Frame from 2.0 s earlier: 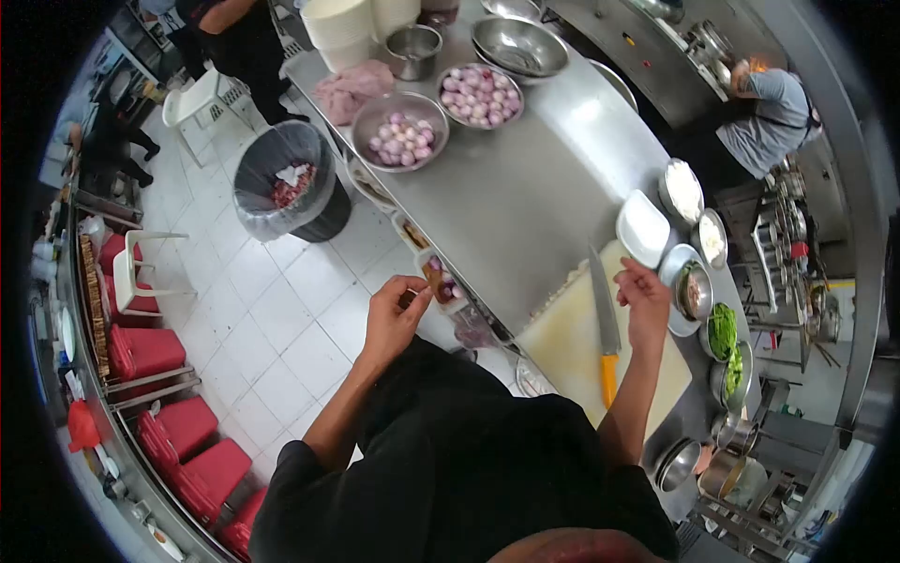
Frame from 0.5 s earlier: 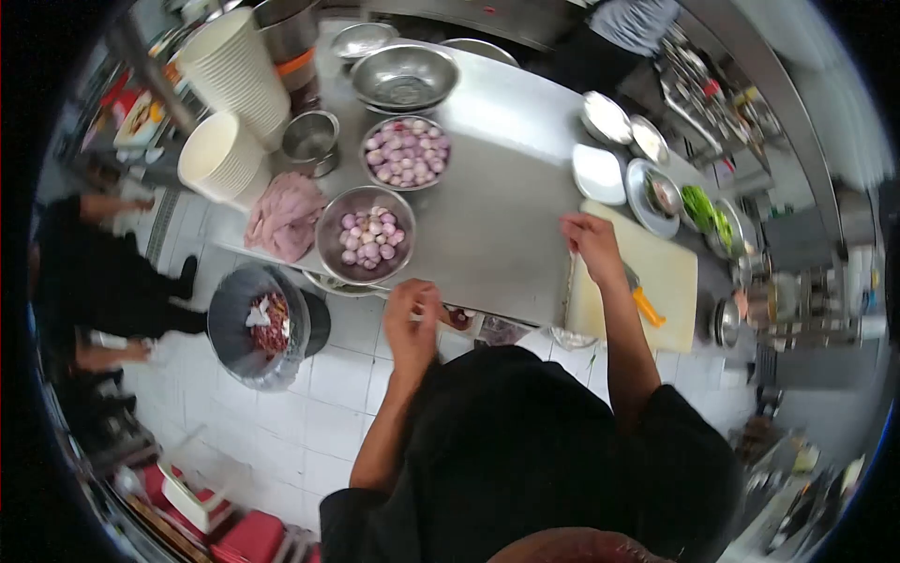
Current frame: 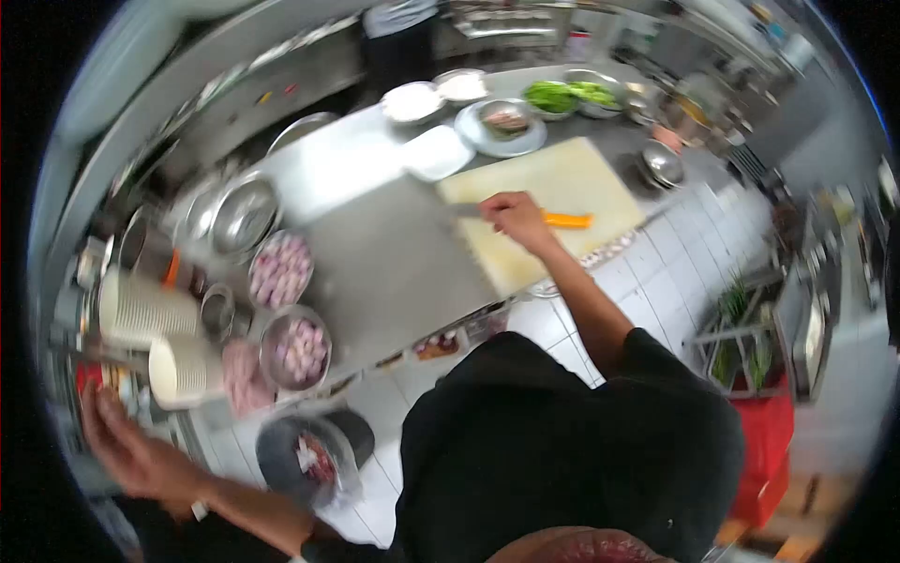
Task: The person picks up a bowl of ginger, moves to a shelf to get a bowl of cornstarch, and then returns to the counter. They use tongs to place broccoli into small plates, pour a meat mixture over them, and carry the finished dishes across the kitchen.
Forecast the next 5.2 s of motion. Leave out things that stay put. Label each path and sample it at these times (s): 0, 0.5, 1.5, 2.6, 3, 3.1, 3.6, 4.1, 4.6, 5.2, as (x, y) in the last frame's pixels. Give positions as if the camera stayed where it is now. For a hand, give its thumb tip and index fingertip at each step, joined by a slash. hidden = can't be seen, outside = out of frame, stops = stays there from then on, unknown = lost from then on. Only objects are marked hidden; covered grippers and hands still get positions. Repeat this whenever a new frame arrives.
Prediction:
white square dish: hidden hidden hidden hidden (112, 292) (380, 236) (603, 141) (605, 131) stops
right hand: (487, 214)/(482, 213) (582, 224)/(580, 222) (482, 231)/(475, 225) (507, 218)/(503, 216) (523, 245)/(508, 221) (562, 244)/(567, 181) (630, 168)/(634, 158) (612, 148)/(613, 145) (626, 162)/(619, 150) unknown

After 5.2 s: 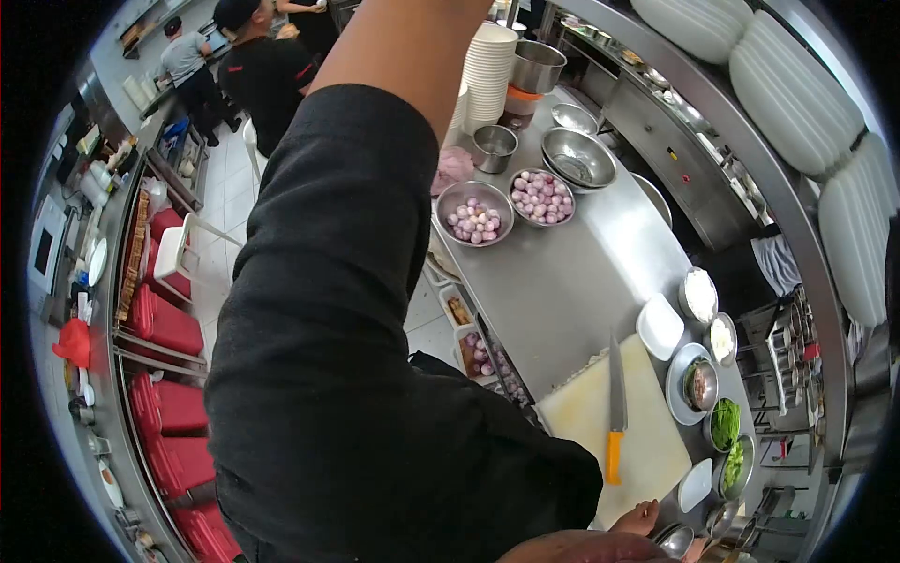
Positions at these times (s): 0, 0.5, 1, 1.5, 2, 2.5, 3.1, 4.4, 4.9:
white square dish: hidden hidden outside (690, 540) (695, 537) (697, 530) hidden hidden hidden
stack of empty steel bowls: (674, 542) (674, 542) (674, 542) (673, 561) outside stops

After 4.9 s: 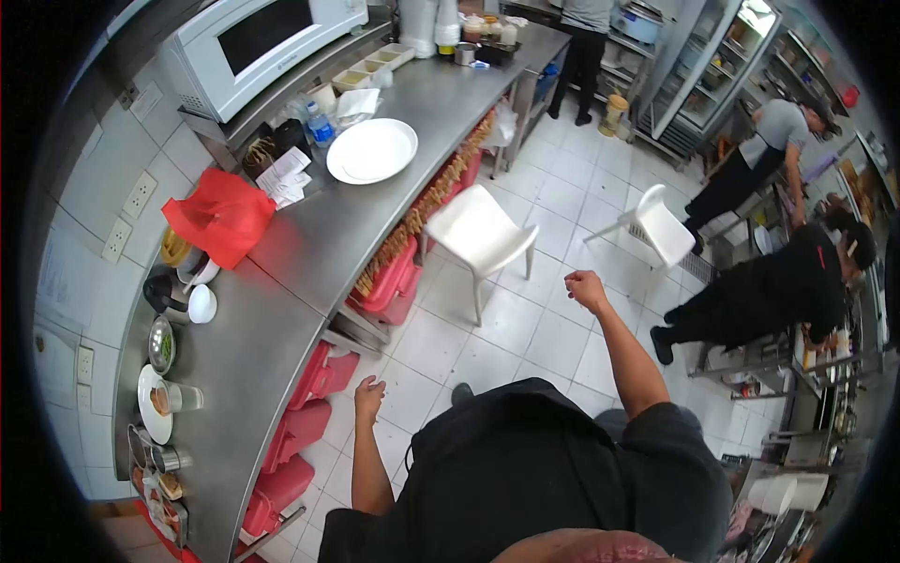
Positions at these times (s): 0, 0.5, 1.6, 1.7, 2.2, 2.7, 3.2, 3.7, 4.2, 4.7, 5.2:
metal tongs: hidden hidden (484, 43) (500, 51) (516, 251) outside outside outside hidden hidden hidden
left hand: (383, 386)/(374, 379) (420, 446)/(418, 450) (526, 421)/(518, 433) (536, 425)/(529, 437) (543, 481)/(530, 488) outside outside outside unknown
right hand: (568, 281)/(566, 281) (494, 83)/(493, 80) (495, 51)/(493, 53) (512, 66)/(507, 68) (490, 350)/(491, 352) outside outside outside unknown

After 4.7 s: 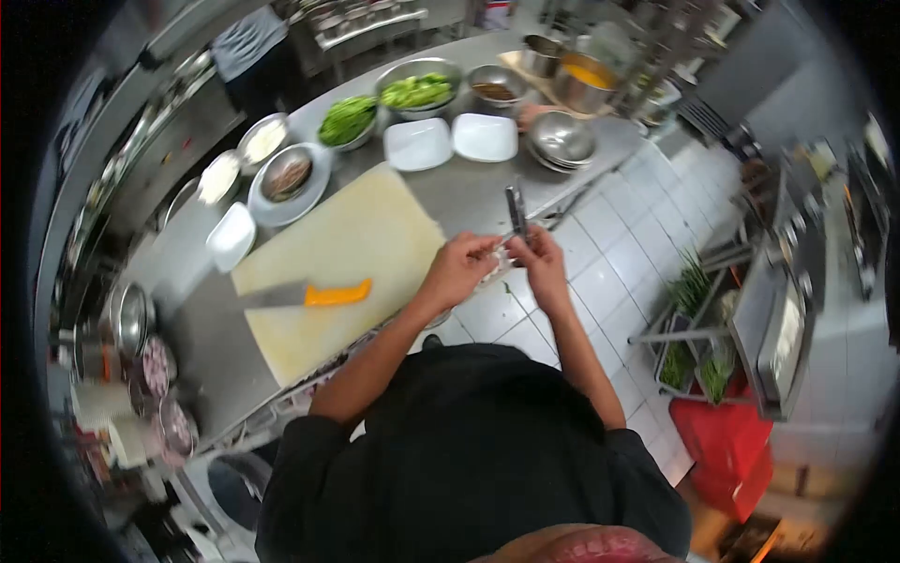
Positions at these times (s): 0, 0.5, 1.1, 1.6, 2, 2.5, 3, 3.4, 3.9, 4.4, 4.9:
metal tongs: (517, 217) (451, 82) (409, 85) (416, 77) (431, 98) (435, 72) (426, 100) (435, 82) (434, 67) (448, 85) (439, 81)
broccoli floret: hidden hidden hidden hidden (409, 114) (420, 137) stops
broccoli floret: hidden hidden hidden hidden hidden hidden (406, 109) (405, 145) stops
left hand: (488, 257)/(492, 245) (286, 225)/(277, 217) (359, 341)/(349, 342) (359, 281)/(348, 280) (358, 274)/(349, 271) (360, 274)/(352, 272) (358, 271)/(350, 269) (355, 283)/(346, 280) (355, 289)/(344, 286) (356, 276)/(347, 273) (356, 282)/(347, 279)
right hand: (512, 240)/(513, 227) (459, 91)/(454, 79) (425, 72)/(423, 70) (433, 71)/(430, 70) (450, 92)/(447, 91) (450, 72)/(451, 71) (441, 94)/(445, 94) (446, 82)/(448, 81) (451, 65)/(454, 65) (461, 81)/(462, 78) (455, 71)/(456, 71)

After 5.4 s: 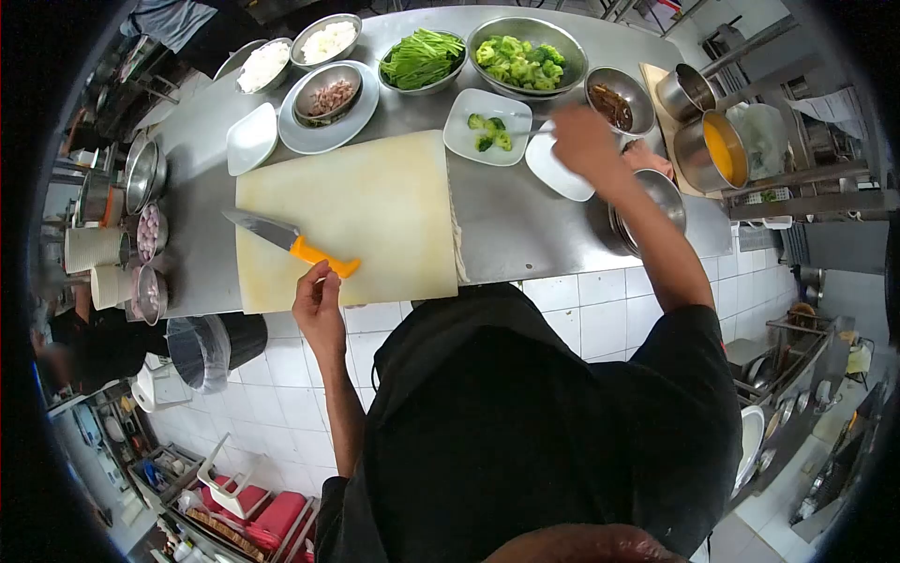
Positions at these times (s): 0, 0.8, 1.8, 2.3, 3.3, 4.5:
metal tongs: (529, 125) (541, 76) (527, 65) (537, 58) (513, 142) (533, 108)
left hand: (331, 275)/(326, 264) (321, 290)/(315, 278) stops
right hand: (561, 130)/(565, 124) (566, 87)/(570, 88) (544, 55)/(542, 51) (559, 56)/(561, 58) (537, 143)/(541, 148) (554, 120)/(561, 110)

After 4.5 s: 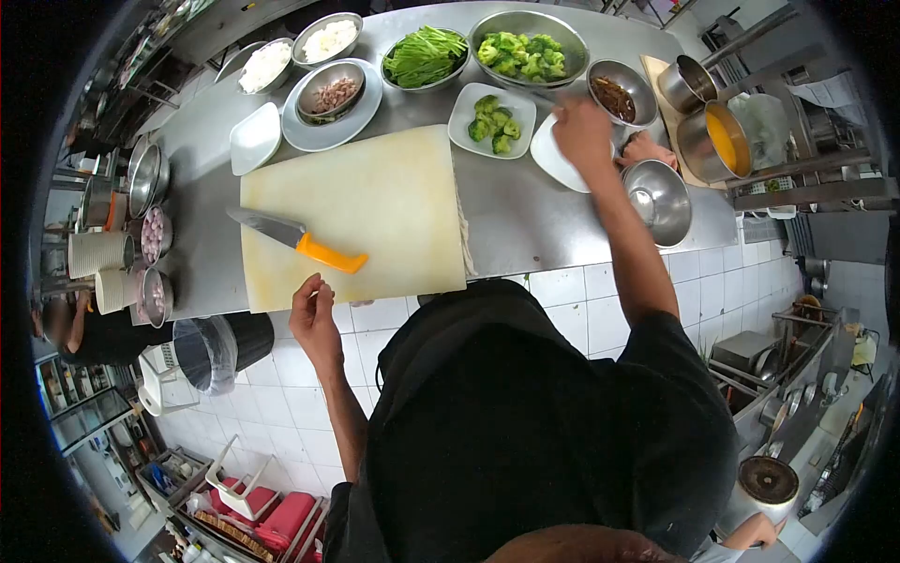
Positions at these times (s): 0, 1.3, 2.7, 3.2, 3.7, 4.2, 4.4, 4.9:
metal tongs: (537, 100) (553, 61) (542, 79) (537, 85) (548, 63) (558, 68) (560, 67) (547, 103)
left hand: (324, 288)/(318, 277) (328, 293)/(322, 281) (331, 294)/(325, 283) (332, 295)/(327, 283) (332, 304)/(326, 294) (340, 289)/(334, 278) stops
right hand: (558, 112)/(565, 102) (570, 57)/(571, 56) (562, 87)/(565, 83) (557, 99)/(560, 91) (568, 61)/(576, 56) (574, 66)/(577, 63) (589, 66)/(589, 65) (573, 89)/(578, 90)

